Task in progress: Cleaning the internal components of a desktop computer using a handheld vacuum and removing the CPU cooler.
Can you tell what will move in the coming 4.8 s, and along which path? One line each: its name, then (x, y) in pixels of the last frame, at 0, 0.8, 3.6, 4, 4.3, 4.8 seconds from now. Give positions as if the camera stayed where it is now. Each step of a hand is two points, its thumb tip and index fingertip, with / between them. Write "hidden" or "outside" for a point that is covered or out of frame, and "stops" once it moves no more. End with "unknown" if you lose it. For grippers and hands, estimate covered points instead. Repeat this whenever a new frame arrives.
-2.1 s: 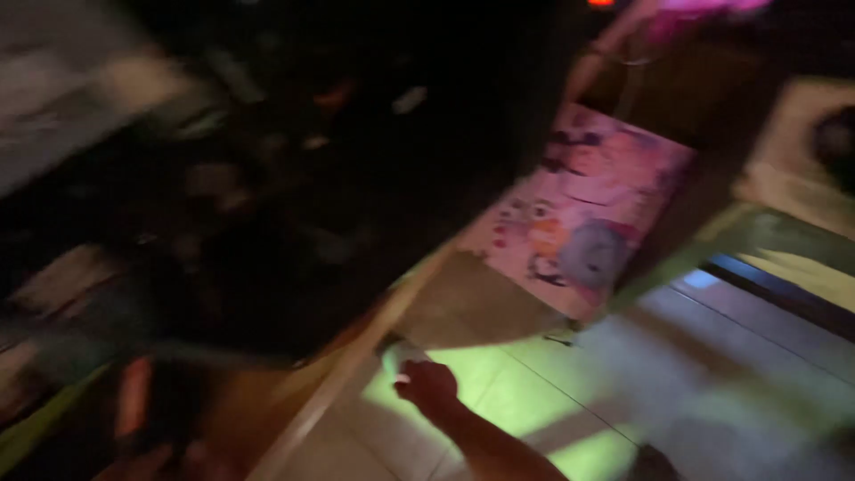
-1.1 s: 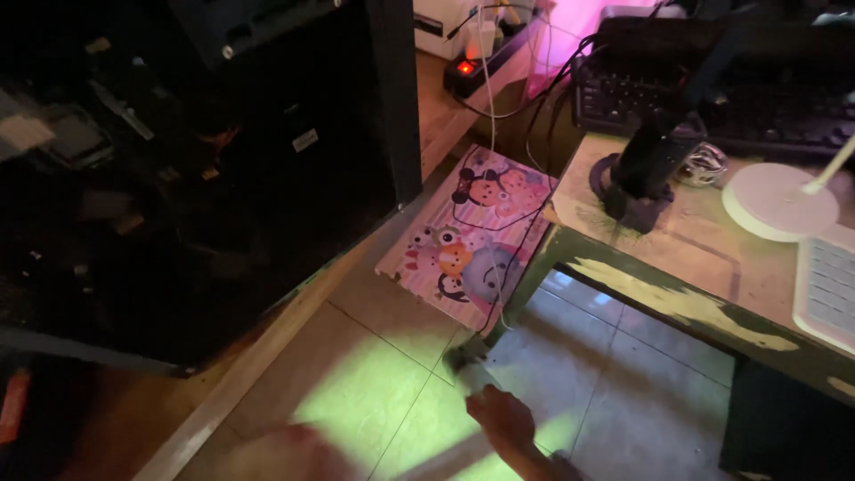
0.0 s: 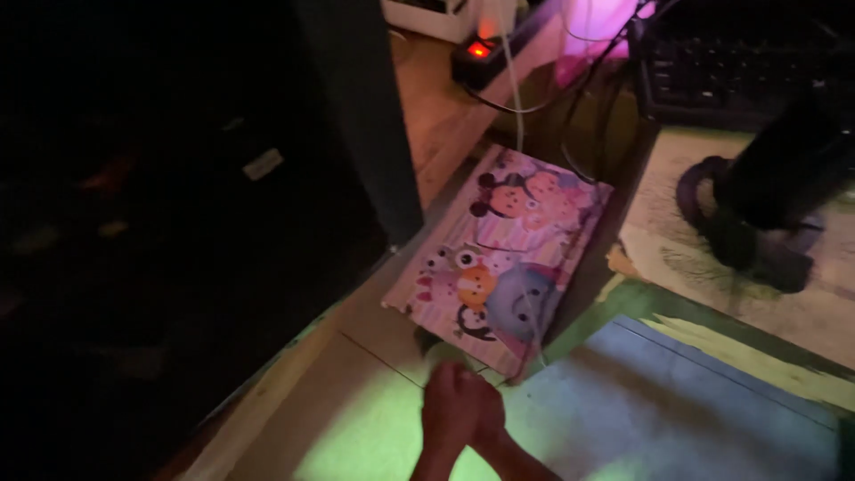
white handheld vacuum: (442, 354) (484, 326) (499, 156) (508, 189) (539, 166) (482, 173)
left hand: (468, 374)/(462, 370) (459, 349)/(440, 325) unknown
right hand: (454, 397)/(458, 387) (488, 411)/(511, 399) (468, 183)/(484, 197) (475, 194)/(494, 208) (518, 163)/(523, 178) (478, 184)/(501, 186)

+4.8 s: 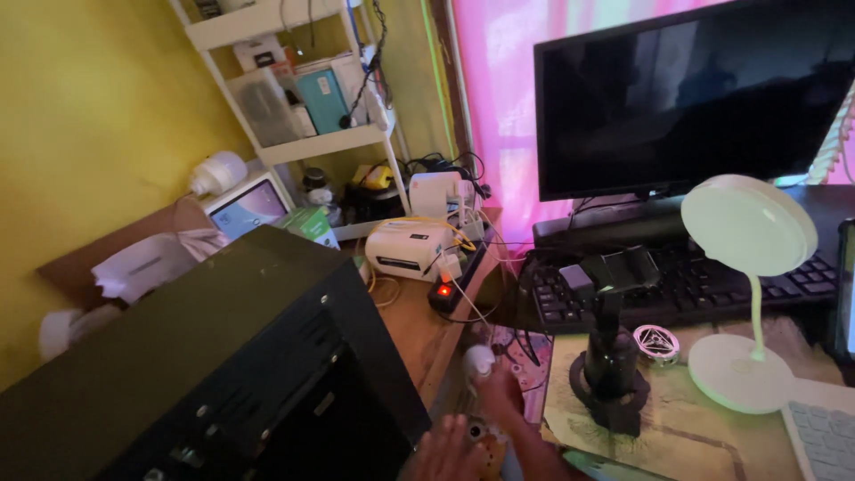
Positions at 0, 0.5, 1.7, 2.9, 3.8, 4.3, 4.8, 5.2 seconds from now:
white handheld vacuum: (478, 362) (479, 453) outside outside outside outside outside outside
left hand: (481, 454)/(475, 436) outside outside outside outside outside outside outside
right hand: (478, 372)/(496, 369) (490, 444)/(504, 477) outside outside outside outside outside outside

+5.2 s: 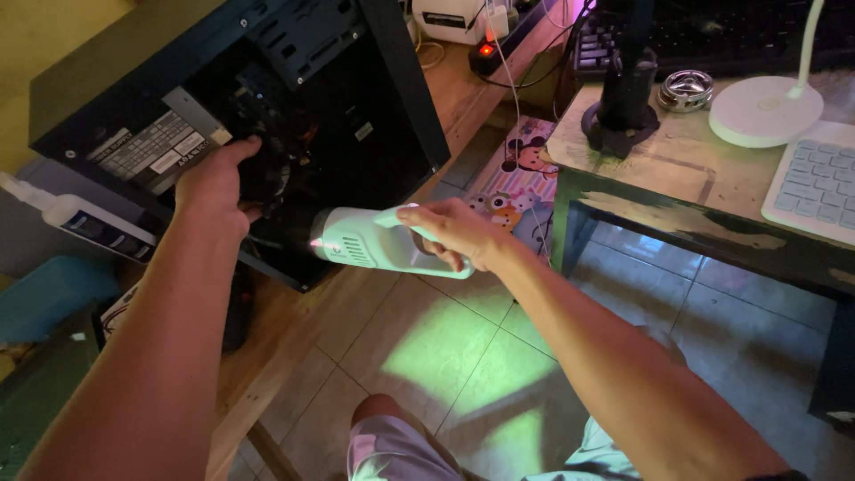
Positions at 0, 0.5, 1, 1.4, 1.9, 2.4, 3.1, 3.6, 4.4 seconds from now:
white handheld vacuum: (355, 238) (352, 232) (342, 261) (349, 258) (344, 234) (355, 248) (348, 247) (351, 230) (339, 243)
left hand: (255, 137)/(238, 155) (256, 138)/(244, 149) (258, 138)/(241, 150) (259, 139)/(244, 150) (261, 142)/(244, 155) (257, 135)/(255, 141) (257, 135)/(246, 147) (258, 137)/(245, 148) (259, 138)/(251, 155)
right hand: (403, 216)/(399, 232) (393, 213)/(401, 236) (393, 241)/(392, 271) (403, 245)/(408, 273) (382, 274)/(390, 254) (408, 307)/(407, 276) (402, 304)/(397, 273) (416, 273)/(403, 251) (374, 296)/(389, 269)

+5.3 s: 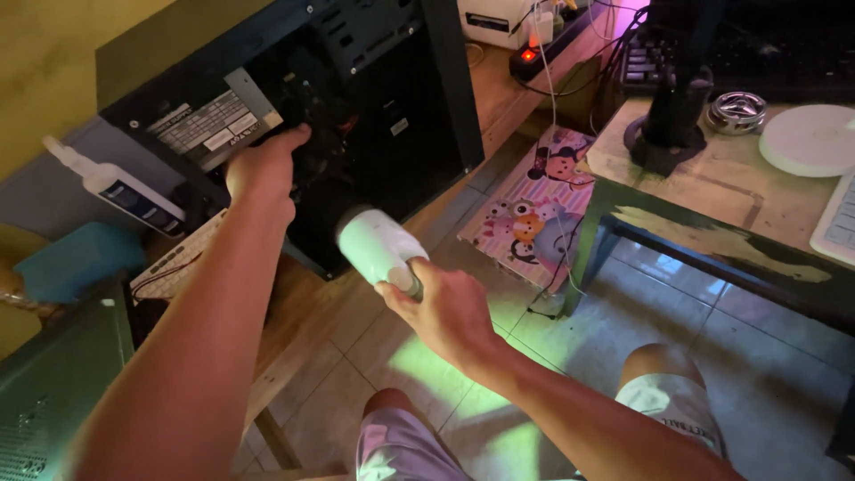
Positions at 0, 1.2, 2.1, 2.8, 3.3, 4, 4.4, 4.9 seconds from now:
white handheld vacuum: (374, 244) (382, 240) (374, 244) (354, 263) (350, 264) (371, 263) (485, 289) (628, 268)
CPU cooler with fan and round heatsink: (307, 159) (306, 159) (309, 159) (310, 161) (309, 161) (312, 163) (298, 169) (318, 190)
left hand: (303, 125)/(281, 156) (305, 129)/(277, 160) (305, 126)/(277, 149) (304, 132)/(294, 159) (301, 130)/(283, 139) (310, 141)/(284, 156) (325, 171)/(303, 178) (350, 202)/(289, 204)
right hand: (382, 288)/(410, 283) (386, 278)/(417, 275) (379, 259)/(399, 274) (380, 264)/(388, 292) (367, 269)/(378, 297) (438, 259)/(428, 297) (554, 335)/(552, 345) (781, 323)/(760, 327)

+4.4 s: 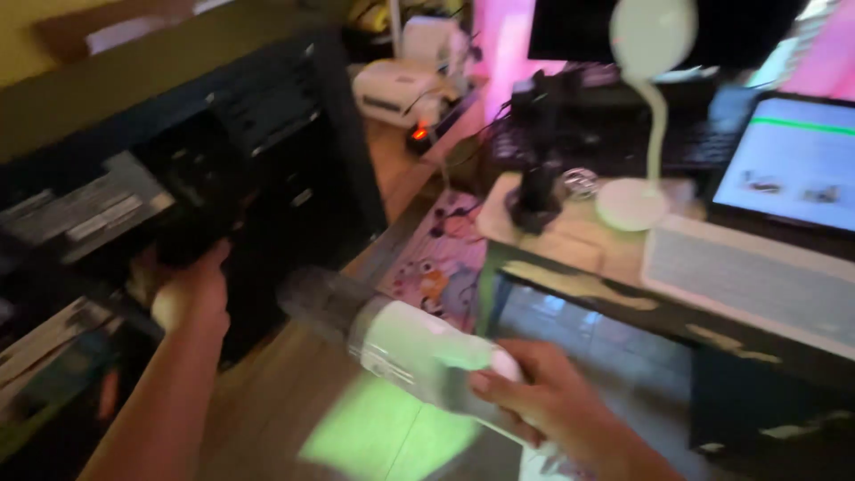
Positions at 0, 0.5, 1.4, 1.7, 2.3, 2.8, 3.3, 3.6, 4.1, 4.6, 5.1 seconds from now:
white handheld vacuum: (407, 347) (525, 310) (513, 312) (508, 313) (437, 222) (391, 127) hidden hidden hidden hidden hidden
CPU cooler with fan and round heatsink: (190, 240) (216, 262) (233, 284) (232, 318) hidden hidden hidden hidden (232, 269) (229, 281) (253, 271)
left hand: (223, 241)/(195, 249) (255, 272)/(179, 280) (266, 293)/(205, 284) (289, 318)/(285, 320) (310, 282)/(256, 274) (303, 245)/(237, 228) (305, 256)/(245, 225) (303, 273)/(247, 235) (228, 263)/(215, 247) (165, 282)/(217, 243) (171, 282)/(226, 250)
right hand: (475, 382)/(474, 392) (639, 341)/(627, 346) unknown

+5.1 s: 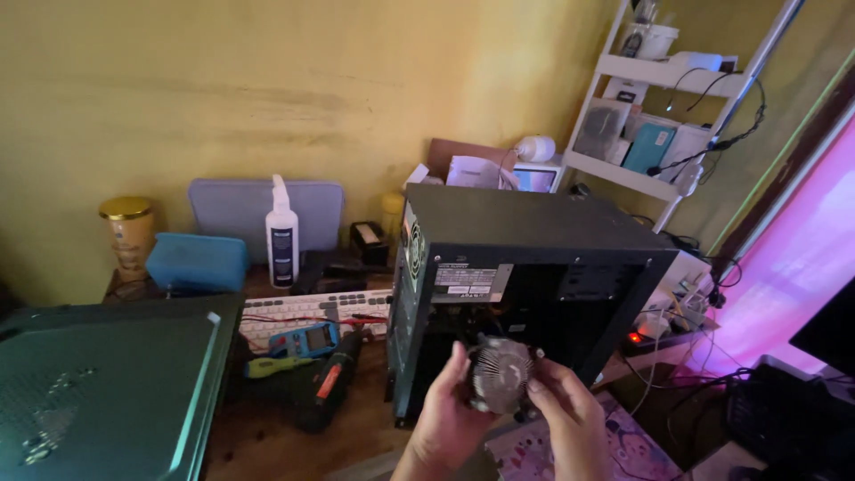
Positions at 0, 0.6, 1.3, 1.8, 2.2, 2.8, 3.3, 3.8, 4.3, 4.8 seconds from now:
CPU cooler with fan and round heatsink: (501, 374) (543, 381) (544, 379) (546, 379) (537, 381) (530, 388) (532, 390) (531, 389) (523, 386) (522, 382)
left hand: (456, 346)/(501, 349) (451, 354)/(478, 353) (506, 396)/(509, 373) (505, 401)/(505, 375) (498, 398)/(502, 378) (506, 413)/(500, 369) (512, 415)/(503, 370) (507, 412)/(502, 370) (499, 404)/(489, 367) (506, 390)/(492, 371)
right hand: (532, 383)/(532, 362) (582, 376)/(531, 352) (584, 369)/(537, 350) (592, 364)/(527, 353) (580, 363)/(527, 358) (571, 380)/(521, 354) (571, 382)/(526, 359) (569, 379)/(520, 360) (562, 370)/(533, 363) (549, 360)/(526, 357)

